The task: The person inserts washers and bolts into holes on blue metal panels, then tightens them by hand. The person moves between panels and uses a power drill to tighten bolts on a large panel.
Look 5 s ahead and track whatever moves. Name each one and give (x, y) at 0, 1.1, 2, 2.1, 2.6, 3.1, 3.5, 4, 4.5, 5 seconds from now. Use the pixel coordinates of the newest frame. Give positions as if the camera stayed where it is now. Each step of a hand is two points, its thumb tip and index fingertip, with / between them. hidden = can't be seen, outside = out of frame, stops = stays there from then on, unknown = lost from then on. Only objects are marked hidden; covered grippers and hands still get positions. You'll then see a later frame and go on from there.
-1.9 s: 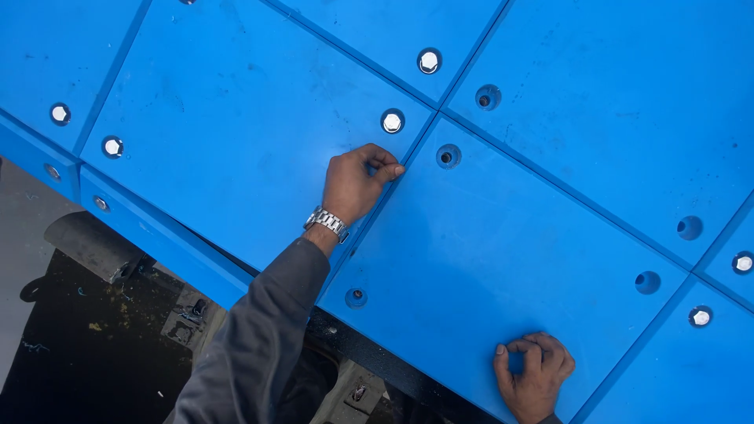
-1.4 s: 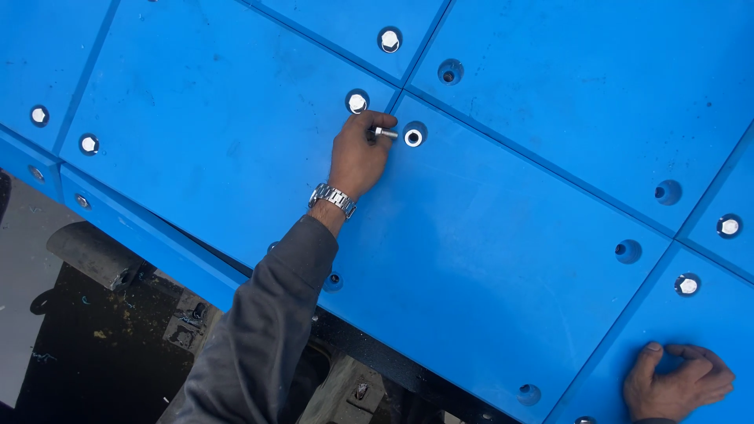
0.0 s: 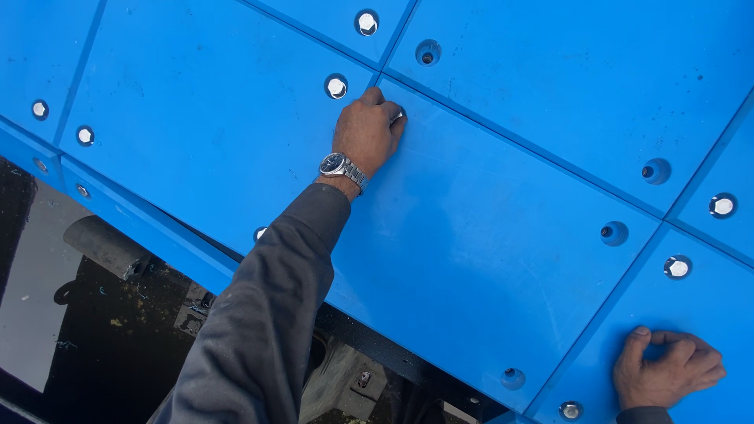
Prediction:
silver hex bolt: (397, 117) (403, 117) (400, 120) (398, 120) (403, 119) (403, 122) (405, 126) (408, 117) stops
left hand: (401, 121)/(395, 116) (397, 123)/(402, 110) (393, 127)/(404, 118) (397, 129)/(403, 118) (403, 125)/(404, 114) (400, 124)/(408, 112) (397, 124)/(406, 120) (407, 120)/(404, 112) (415, 127)/(420, 121) (408, 124)/(407, 114)
right hand: (643, 346)/(654, 358) (645, 345)/(652, 357) (639, 338)/(649, 354) (638, 338)/(649, 353) (640, 340)/(648, 356) (639, 338)/(648, 355) (640, 339)/(649, 355) (644, 330)/(658, 345) (523, 407)/(566, 362) (524, 406)/(562, 363)

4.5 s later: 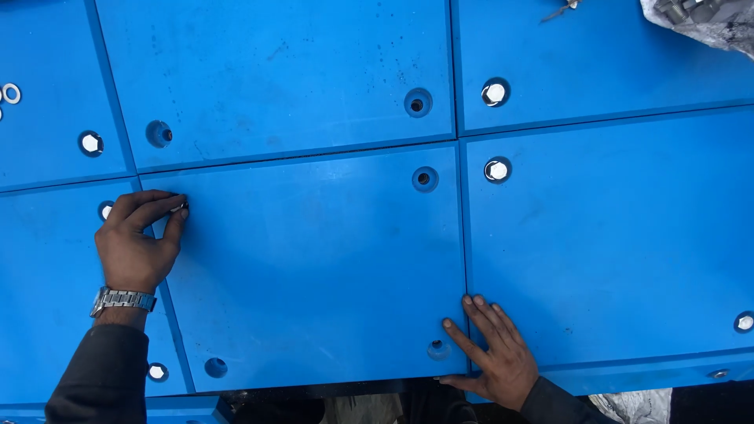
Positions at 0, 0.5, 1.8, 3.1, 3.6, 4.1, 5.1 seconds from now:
left hand: (185, 212)/(181, 205) (179, 212)/(169, 206) (177, 206)/(173, 198) (172, 210)/(174, 201) (165, 207)/(161, 198) (159, 223)/(159, 208) (84, 279)/(50, 266)
right hand: (443, 380)/(449, 322) (449, 376)/(451, 321) (454, 368)/(454, 317) (457, 352)/(462, 313) unknown

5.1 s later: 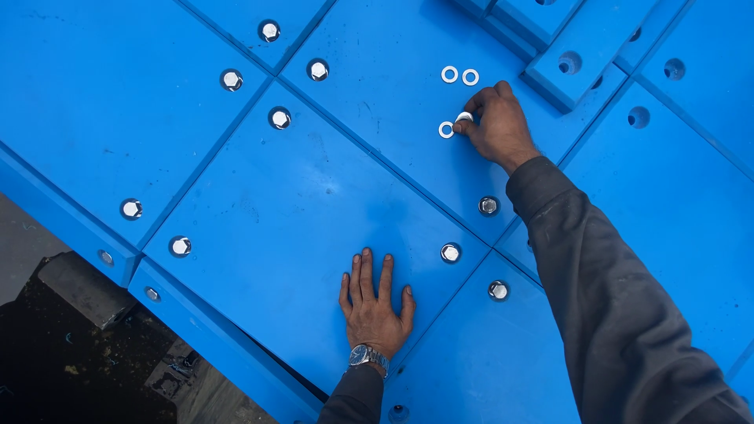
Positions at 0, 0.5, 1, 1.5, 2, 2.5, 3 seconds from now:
small stack of silver washers: (464, 119) (666, 270) stops
silver flat washer: (470, 77) (470, 77) (470, 77) (465, 75) (452, 73) (450, 131) (639, 257)
silver flat washer: (449, 74) (449, 74) (449, 74) (449, 74) (451, 76) (450, 130) (633, 252)
silver flat washer: (447, 130) (447, 130) (444, 132) (446, 125) (446, 125) (448, 131) (634, 254)
right hand: (455, 128)/(469, 108) (648, 260)/(658, 260) (446, 143)/(458, 125) (459, 84)/(472, 69) (444, 83)/(457, 71) (444, 144)/(457, 128) (617, 254)/(630, 250)

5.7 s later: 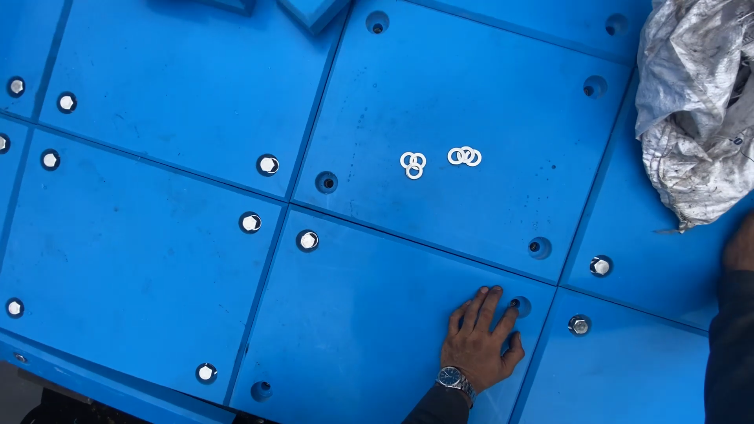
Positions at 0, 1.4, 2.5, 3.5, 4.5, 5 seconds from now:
silver flat washer: (413, 171) (413, 171) (420, 179) outside outside hidden
silver hex bolt: hidden (546, 388) outside outside outside outside
silver hex bolt: hidden (521, 410) outside outside outside outside
left hand: (516, 341)/(514, 314) (507, 361)/(508, 338) outside outside outside outside
right hand: (735, 221)/(749, 229) (558, 392)/(538, 390) (408, 179)/(425, 177) outside outside outside

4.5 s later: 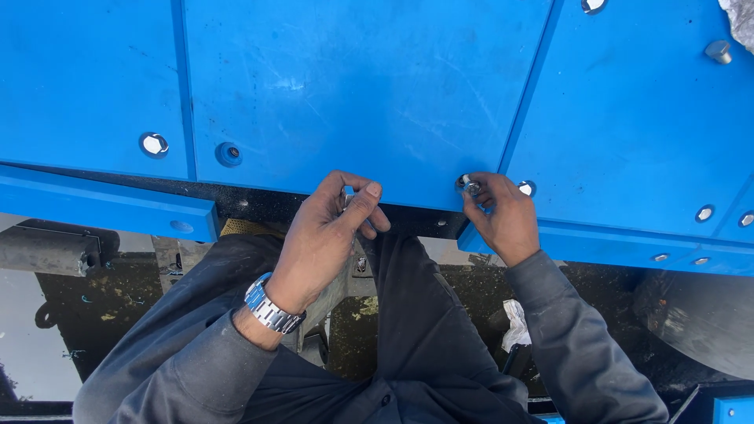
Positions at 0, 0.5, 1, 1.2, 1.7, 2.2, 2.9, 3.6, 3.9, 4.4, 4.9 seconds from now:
silver hex bolt: (348, 196) (353, 195) (340, 183) (335, 182) (334, 180) (336, 186) (324, 187) (344, 191) (361, 195) (359, 217) (336, 205)
silver hex bolt: hidden hidden hidden hidden hidden (328, 203) (317, 206) (333, 225) (352, 235) (338, 237) (326, 238)
left hand: (375, 192)/(377, 196) (387, 186)/(387, 190) (374, 174)/(374, 179) (366, 170)/(369, 179) (367, 167)/(368, 175) (366, 177)/(368, 183) (355, 183)/(356, 188) (338, 186)/(361, 178) (358, 191)/(377, 191) (362, 206)/(373, 204) (338, 193)/(349, 202)
right hand: (462, 198)/(472, 181) (461, 197)/(465, 177) (459, 196)/(471, 185) (459, 194)/(472, 185) (455, 180)/(478, 188) (456, 193)/(478, 190) (458, 188)/(478, 191) (459, 155)/(479, 166) outside outside outside

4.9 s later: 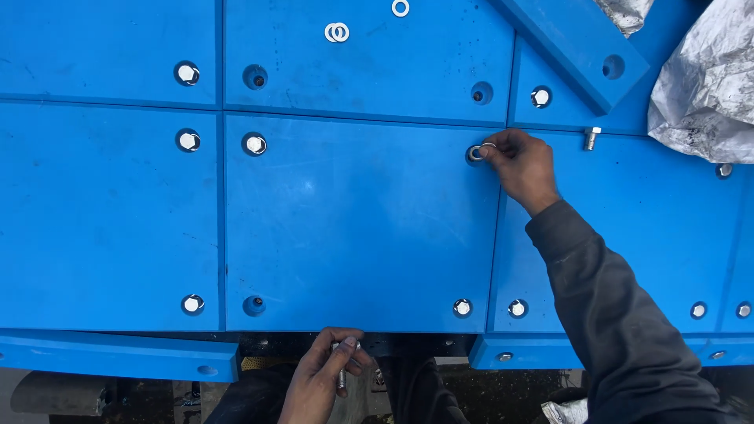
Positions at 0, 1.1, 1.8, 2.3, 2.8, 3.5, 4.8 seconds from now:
silver hex bolt: (349, 345) (326, 421) (237, 327) (234, 331) (241, 321) (243, 326) (251, 314)
silver hex bolt: (342, 379) hidden outside hidden hidden hidden hidden
silver flat washer: (488, 146) (247, 311) (247, 311) hidden hidden hidden hidden
left hand: (349, 335)/(359, 339) outside/(357, 400) outside outside outside outside outside
right hand: (482, 149)/(488, 144) (298, 296)/(314, 306) (249, 335)/(239, 320) (246, 335)/(234, 328) (249, 331)/(251, 316) (250, 330)/(245, 317) (260, 318)/(259, 301)

